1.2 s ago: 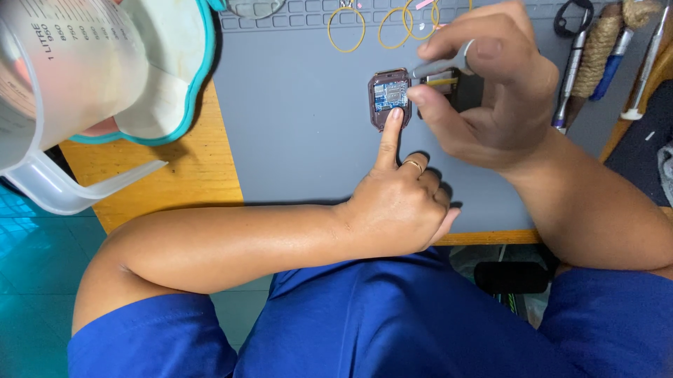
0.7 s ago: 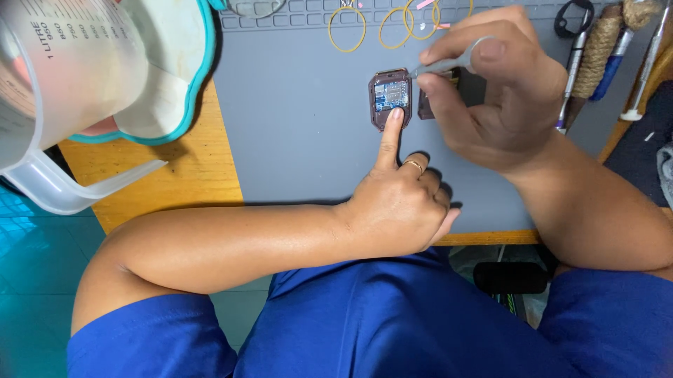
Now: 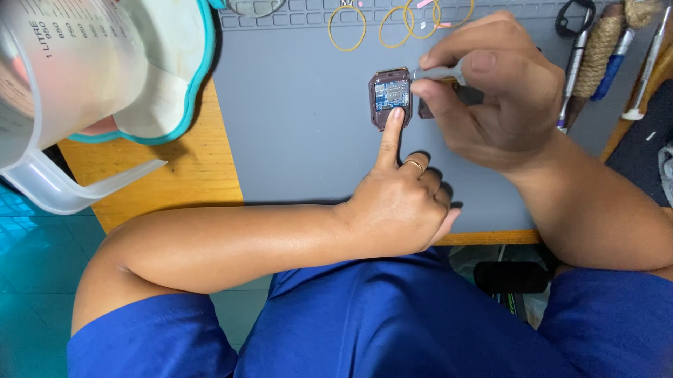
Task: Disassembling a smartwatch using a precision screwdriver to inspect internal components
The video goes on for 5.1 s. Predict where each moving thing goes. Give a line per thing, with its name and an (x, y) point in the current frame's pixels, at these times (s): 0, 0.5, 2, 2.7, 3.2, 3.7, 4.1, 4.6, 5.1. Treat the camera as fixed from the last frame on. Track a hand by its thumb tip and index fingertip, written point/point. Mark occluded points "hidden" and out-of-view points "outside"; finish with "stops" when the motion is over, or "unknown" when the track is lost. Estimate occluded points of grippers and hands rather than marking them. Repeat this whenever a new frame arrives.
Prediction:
right hand: (421, 90)/(472, 62) (435, 80)/(468, 66) (424, 77)/(477, 51) (432, 75)/(481, 53) (425, 83)/(477, 58) (431, 78)/(478, 49) (429, 76)/(486, 48) (426, 76)/(485, 48) (423, 84)/(477, 56)

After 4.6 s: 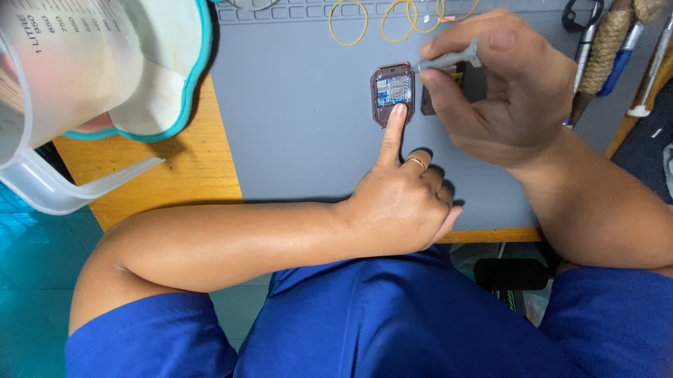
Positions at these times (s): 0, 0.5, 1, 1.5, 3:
gray precision screwdriver: (449, 60) (446, 62) (446, 63) (451, 61) (502, 57)
left hand: (461, 207)/(430, 199) (461, 208)/(431, 198) (461, 206)/(429, 197) (461, 206)/(428, 198) (480, 214)/(448, 198)
right hand: (431, 71)/(495, 43) (428, 80)/(487, 51) (436, 72)/(489, 41) (441, 70)/(499, 40) (487, 62)/(577, 16)

